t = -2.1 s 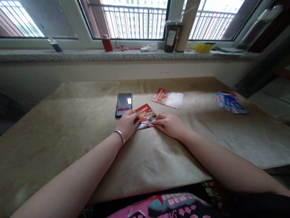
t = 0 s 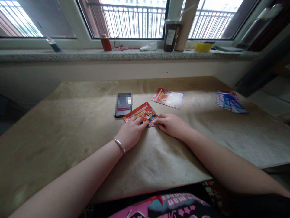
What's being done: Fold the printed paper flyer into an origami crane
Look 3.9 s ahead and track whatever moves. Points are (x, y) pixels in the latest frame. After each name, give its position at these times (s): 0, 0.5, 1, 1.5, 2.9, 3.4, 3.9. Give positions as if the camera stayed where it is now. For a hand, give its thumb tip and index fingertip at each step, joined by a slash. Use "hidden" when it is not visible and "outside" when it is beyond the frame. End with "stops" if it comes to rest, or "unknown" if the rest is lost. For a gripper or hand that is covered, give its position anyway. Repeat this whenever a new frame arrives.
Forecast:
left hand: (144, 128)/(149, 123) (144, 128)/(150, 123) (148, 131)/(152, 124) (149, 133)/(154, 125) stops
right hand: (158, 125)/(154, 125) (158, 125)/(154, 125) (158, 125)/(154, 126) (160, 125)/(156, 127) (170, 124)/(168, 128) (165, 119)/(163, 120) (161, 123)/(158, 116)

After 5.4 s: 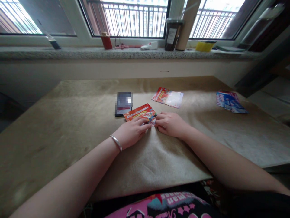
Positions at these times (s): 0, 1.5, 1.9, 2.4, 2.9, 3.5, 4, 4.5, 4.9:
left hand: (145, 130)/(152, 126) (130, 131)/(131, 135) (130, 131)/(129, 133) (144, 130)/(149, 127) (141, 129)/(142, 130) (137, 129)/(139, 132) (129, 132)/(130, 136) (136, 132)/(141, 130) (140, 130)/(144, 129)
right hand: (158, 126)/(155, 127) (158, 126)/(156, 128) (158, 126)/(155, 128) (156, 126)/(153, 127) (156, 126)/(154, 127) (156, 126)/(155, 127) (156, 126)/(155, 127) (153, 129)/(148, 128) (153, 128)/(147, 128)

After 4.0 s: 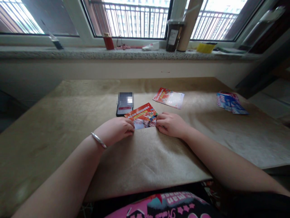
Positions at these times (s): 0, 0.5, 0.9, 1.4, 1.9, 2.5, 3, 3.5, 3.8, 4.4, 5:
red and blue folded paper flyer: (145, 117) (146, 116) (146, 116) (146, 116) (146, 116) (156, 122) (152, 118) (152, 118) (154, 118) (156, 119) (159, 118)
left hand: (132, 132)/(133, 136) (139, 131)/(143, 130) (143, 130)/(147, 129) (141, 131)/(143, 131) (143, 134)/(147, 128) (147, 135)/(151, 129) (144, 129)/(144, 118) (144, 133)/(148, 122) (144, 131)/(148, 123) (144, 130)/(149, 128) (148, 138)/(153, 123)
right hand: (158, 126)/(157, 127) (155, 129)/(151, 128) (155, 127)/(149, 128) (163, 125)/(157, 128) (167, 122)/(162, 126) (164, 118)/(159, 111) (160, 127)/(156, 122) (165, 124)/(162, 125) (166, 126)/(163, 129) (163, 125)/(161, 126) (163, 118)/(162, 120)

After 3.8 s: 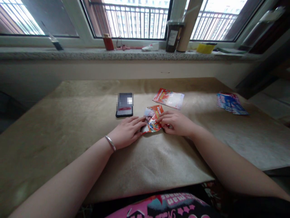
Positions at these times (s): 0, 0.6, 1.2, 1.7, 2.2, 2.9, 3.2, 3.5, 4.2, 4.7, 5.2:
red and blue folded paper flyer: (154, 119) (155, 119) (158, 119) (158, 119) (159, 119) (160, 119) (159, 116) (159, 117) (159, 117) (161, 115) (162, 115)
left hand: (143, 132)/(148, 124) (143, 131)/(149, 129) (147, 139)/(153, 124) (147, 139)/(152, 125) (147, 139)/(153, 128) (147, 140)/(154, 128) (147, 140)/(153, 128) (147, 137)/(152, 130) (147, 137)/(152, 130) stops
right hand: (165, 127)/(162, 130) (163, 126)/(161, 127) (162, 119)/(161, 121) (161, 118)/(162, 118) (163, 117)/(164, 117) (164, 116)/(164, 115) (155, 122)/(156, 122) (154, 124)/(156, 123) (154, 123)/(156, 122) (153, 124)/(152, 126) (154, 129)/(152, 131)

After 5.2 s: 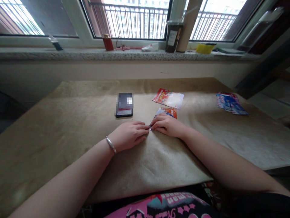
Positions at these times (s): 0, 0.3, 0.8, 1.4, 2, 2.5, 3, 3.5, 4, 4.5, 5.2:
red and blue folded paper flyer: (162, 115) (162, 115) (162, 115) (161, 115) (162, 115) (161, 115) (161, 115) (160, 115) (157, 116) (155, 117) (155, 119)

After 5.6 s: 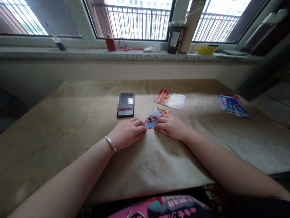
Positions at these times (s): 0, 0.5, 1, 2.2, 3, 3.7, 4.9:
red and blue folded paper flyer: (155, 119) (155, 119) (156, 120) (156, 121) (155, 120) (150, 123) (154, 126)
left hand: (144, 133)/(147, 131) (143, 135)/(149, 130) (141, 132)/(142, 133) (139, 131)/(140, 133) (141, 132)/(141, 134) (147, 139)/(150, 124) (148, 138)/(154, 130)
right hand: (156, 128)/(156, 130) (159, 127)/(158, 129) (163, 127)/(164, 131) (174, 126)/(172, 130) (165, 123)/(164, 120) (157, 126)/(151, 116) (161, 129)/(157, 119)

